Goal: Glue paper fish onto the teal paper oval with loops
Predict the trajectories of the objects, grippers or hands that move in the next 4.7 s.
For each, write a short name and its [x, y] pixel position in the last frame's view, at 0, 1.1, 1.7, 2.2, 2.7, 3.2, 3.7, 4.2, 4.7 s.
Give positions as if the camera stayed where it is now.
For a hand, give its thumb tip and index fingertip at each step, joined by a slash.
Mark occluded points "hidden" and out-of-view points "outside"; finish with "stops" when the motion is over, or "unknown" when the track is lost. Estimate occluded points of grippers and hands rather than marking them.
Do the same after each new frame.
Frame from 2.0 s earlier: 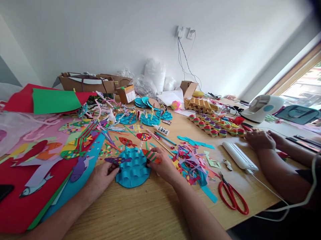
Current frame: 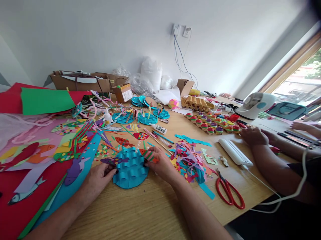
glue bottle with yellow label: hidden hidden hidden hidden hidden hidden [156, 169] [163, 161] [183, 150]
left hand: [116, 169]/[115, 170] [116, 170]/[114, 169] [115, 170]/[114, 169] [114, 169]/[113, 169] [112, 171]/[112, 169] [110, 169]/[111, 168] [90, 161]/[97, 160] [78, 153]/[83, 148] [121, 196]/[127, 194]
right hand: [146, 166]/[144, 162] [146, 165]/[145, 163] [146, 164]/[145, 159] [147, 164]/[145, 160] [147, 164]/[146, 159] [149, 164]/[147, 155] [153, 165]/[157, 151] [160, 162]/[163, 151] [181, 158]/[183, 145]

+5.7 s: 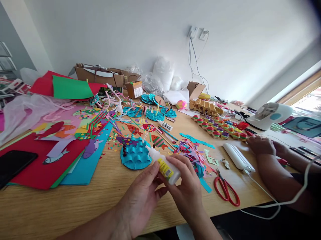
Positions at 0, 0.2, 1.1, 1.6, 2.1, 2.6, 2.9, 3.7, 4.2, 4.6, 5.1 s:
glue bottle with yellow label: [165, 167] [163, 154] [148, 145] [146, 146] [145, 146] [144, 147] [143, 147] [147, 145] stops
left hand: [155, 163]/[165, 165] [153, 189]/[159, 188] [131, 178]/[139, 172] [131, 177]/[139, 172] [132, 177]/[139, 173] [132, 177]/[140, 173] [133, 177]/[140, 173] [133, 177]/[140, 173] [132, 177]/[139, 173] stops
right hand: [165, 172]/[166, 159] [158, 159]/[162, 148] [142, 147]/[149, 147] [141, 148]/[147, 148] [141, 147]/[148, 150] [141, 147]/[147, 151] [140, 147]/[146, 152] [142, 147]/[148, 147] [142, 147]/[147, 149] stops

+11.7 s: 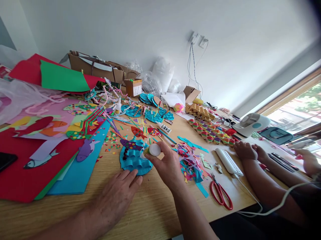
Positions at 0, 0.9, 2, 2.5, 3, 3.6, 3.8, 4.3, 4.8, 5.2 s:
glue bottle with yellow label: [152, 151] [153, 151] [169, 153] [167, 155] [159, 167] [150, 165] [155, 164] [166, 158] [173, 157] [167, 164]
left hand: [129, 184]/[141, 179] [130, 185]/[141, 179] [172, 191]/[173, 163] [176, 181]/[173, 156] [159, 209]/[165, 183] [131, 191]/[142, 184] [130, 191]/[142, 183] [127, 194]/[138, 186] [121, 201]/[140, 194] [122, 195]/[140, 190]
right hand: [146, 153]/[152, 152] [148, 153]/[152, 152] [183, 156]/[180, 154] [180, 161]/[180, 155] [162, 173]/[163, 167] [154, 171]/[154, 168] [158, 171]/[158, 164] [180, 162]/[172, 157] [178, 161]/[176, 156] [174, 169]/[174, 168]

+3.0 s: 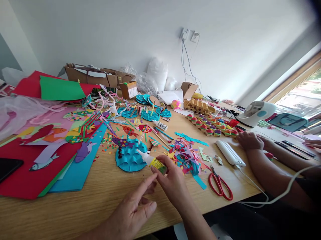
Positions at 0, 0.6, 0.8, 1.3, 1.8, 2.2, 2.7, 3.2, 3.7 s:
glue bottle with yellow label: [154, 163] [147, 162] [151, 161] [160, 154] [169, 153] [165, 160] [168, 165] stops
left hand: [150, 200]/[156, 176] [126, 186]/[138, 180] [126, 187]/[137, 179] [123, 190]/[134, 182] [116, 195]/[134, 189] [117, 190]/[133, 184] [98, 149]/[103, 148] [111, 119]/[114, 122] [116, 112]/[121, 115]
right hand: [154, 167]/[155, 162] [147, 166]/[147, 164] [149, 165]/[151, 160] [167, 155]/[162, 151] [171, 156]/[171, 151] [169, 164]/[170, 163] [176, 147]/[173, 146] [150, 123]/[147, 124] [139, 115]/[136, 115]

